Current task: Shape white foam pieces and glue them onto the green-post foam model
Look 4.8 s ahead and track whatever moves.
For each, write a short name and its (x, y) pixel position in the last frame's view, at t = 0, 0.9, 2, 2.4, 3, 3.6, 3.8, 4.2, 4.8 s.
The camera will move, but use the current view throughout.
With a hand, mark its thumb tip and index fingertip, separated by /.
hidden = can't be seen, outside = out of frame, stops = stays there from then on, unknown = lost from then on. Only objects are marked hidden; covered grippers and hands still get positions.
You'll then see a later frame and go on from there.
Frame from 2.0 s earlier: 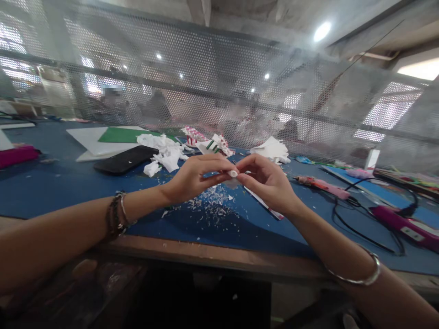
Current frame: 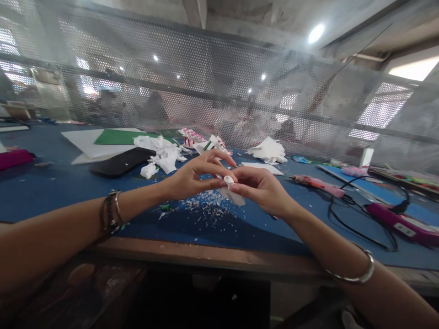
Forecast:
left hand: (227, 186)/(235, 186) (229, 184)/(234, 178) (222, 180)/(230, 177) (224, 183)/(226, 180) (224, 183)/(225, 182) (227, 185)/(229, 179) (226, 182)/(227, 180) (224, 173)/(225, 182) (230, 180)/(228, 176)
right hand: (228, 189)/(226, 185) (229, 182)/(232, 183) (228, 182)/(231, 186) (226, 184)/(229, 187) (226, 186)/(231, 189) (225, 183)/(230, 189) (226, 184)/(229, 189) (226, 183)/(229, 189) (227, 178)/(228, 186)

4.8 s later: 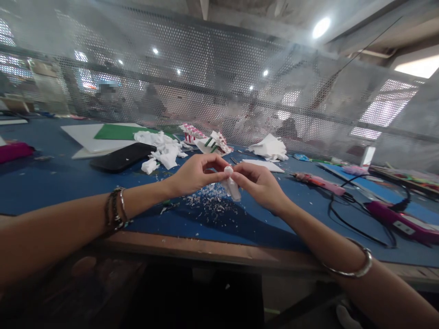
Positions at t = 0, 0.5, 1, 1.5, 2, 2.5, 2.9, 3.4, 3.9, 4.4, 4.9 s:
small rolled white foam piece: (229, 173) (229, 175) (227, 178) (231, 188) (229, 179) (227, 174) (216, 159) (220, 162) (218, 163) (227, 182) (226, 178)
left hand: (232, 176)/(229, 173) (230, 178)/(229, 173) (228, 182)/(231, 178) (228, 190)/(236, 188) (228, 183)/(237, 182) (226, 176)/(232, 175) (220, 165)/(222, 166) (223, 169)/(221, 174) (223, 167)/(224, 173) (229, 188)/(234, 190) (229, 183)/(219, 195)
right hand: (229, 174)/(230, 182) (240, 162)/(236, 175) (238, 167)/(233, 168) (237, 169)/(236, 175) (241, 164)/(240, 173) (230, 175)/(238, 183) (229, 180)/(236, 182) (236, 168)/(236, 186) (235, 168)/(245, 187) (225, 184)/(225, 181) (226, 187)/(223, 177)

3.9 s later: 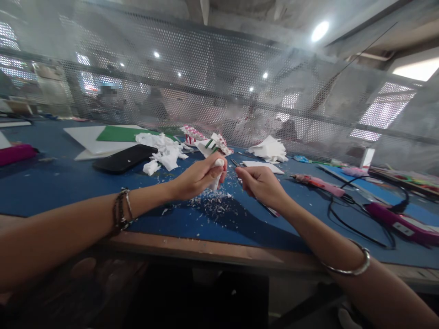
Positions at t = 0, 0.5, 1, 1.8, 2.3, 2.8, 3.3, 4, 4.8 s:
small rolled white foam piece: (219, 164) (228, 183) (226, 179) (230, 179) (227, 183) (226, 187) (225, 178) (218, 161) (212, 152)
left hand: (224, 168)/(225, 174) (229, 189)/(234, 191) (229, 185)/(219, 195) (233, 178)/(222, 189) (231, 183)/(222, 194) (231, 189)/(220, 200) (229, 178)/(214, 188) (221, 163)/(222, 167) (215, 151)/(218, 160)
right hand: (236, 170)/(245, 188) (226, 185)/(226, 183) (227, 188)/(223, 178) (228, 190)/(228, 177) (230, 187)/(226, 186) (226, 201)/(222, 187) (251, 166)/(245, 164) (255, 181)/(257, 182) (231, 186)/(242, 180)

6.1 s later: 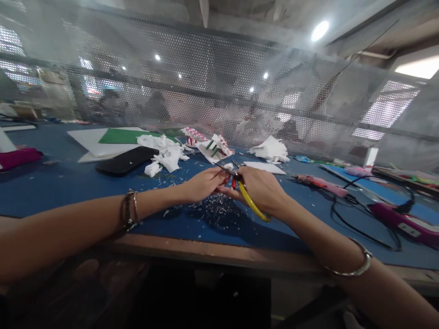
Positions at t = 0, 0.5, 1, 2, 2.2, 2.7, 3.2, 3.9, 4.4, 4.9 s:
small rolled white foam piece: (228, 168) (228, 168) (227, 171) (204, 179) (200, 181) (222, 179) (222, 175) (217, 166) (215, 161) (213, 161)
yellow and red handled scissors: (241, 186) (240, 184) (239, 186) (269, 174) (269, 175) (268, 179) (267, 183) (262, 157) (240, 177) (239, 179)
left hand: (227, 175)/(223, 184) (226, 176)/(223, 183) (227, 180)/(221, 189) (202, 179)/(206, 173) (202, 185)/(204, 186) (225, 185)/(224, 181) (226, 182)/(228, 179) (221, 170)/(222, 172) (216, 167)/(220, 163) (214, 166)/(215, 164)
right hand: (222, 189)/(238, 185) (225, 188)/(237, 184) (223, 189)/(241, 190) (264, 174)/(274, 180) (269, 175)/(277, 180) (239, 175)/(241, 170) (272, 183)/(276, 189) (261, 165)/(264, 170) (234, 182)/(246, 177) (232, 183)/(248, 186)

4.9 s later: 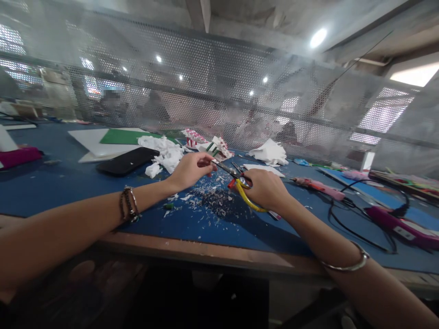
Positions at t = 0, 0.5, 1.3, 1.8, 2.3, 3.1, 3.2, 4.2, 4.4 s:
small rolled white foam piece: (213, 163) (214, 160) (215, 157) (218, 159) (217, 159) (223, 171) (223, 174) (230, 180) (229, 178)
yellow and red handled scissors: (238, 181) (239, 179) (242, 178) (240, 180) (241, 180) (262, 188) stops
left hand: (214, 168)/(215, 165) (216, 167)/(217, 164) (215, 160)/(216, 157) (218, 162)/(216, 156) (218, 163)/(216, 155) (226, 176)/(223, 170) (227, 180)/(223, 173) (230, 182)/(230, 184) (229, 181)/(229, 179)
right hand: (232, 185)/(247, 188) (232, 182)/(249, 191) (233, 184)/(246, 185) (231, 185)/(247, 190) (230, 183)/(247, 192) (257, 173)/(260, 176) (243, 174)/(242, 167) (230, 185)/(224, 179) (239, 182)/(237, 173)

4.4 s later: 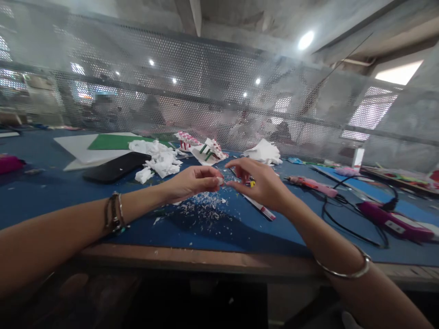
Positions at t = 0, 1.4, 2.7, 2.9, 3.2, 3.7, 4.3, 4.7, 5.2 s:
small rolled white foam piece: (221, 181) (208, 169) (206, 166) (206, 166) (206, 164) (206, 163) stops
white pen with pink end: (258, 205) (231, 174) (231, 174) (231, 174) (231, 174) (231, 172) stops
left hand: (220, 183)/(221, 182) (208, 166)/(209, 172) (204, 163)/(204, 169) stops
right hand: (230, 184)/(228, 175) (234, 178)/(246, 186) (231, 177)/(243, 185) (231, 178)/(241, 186) (232, 177)/(241, 185) (233, 177)/(241, 184) (234, 176)/(237, 180) stops

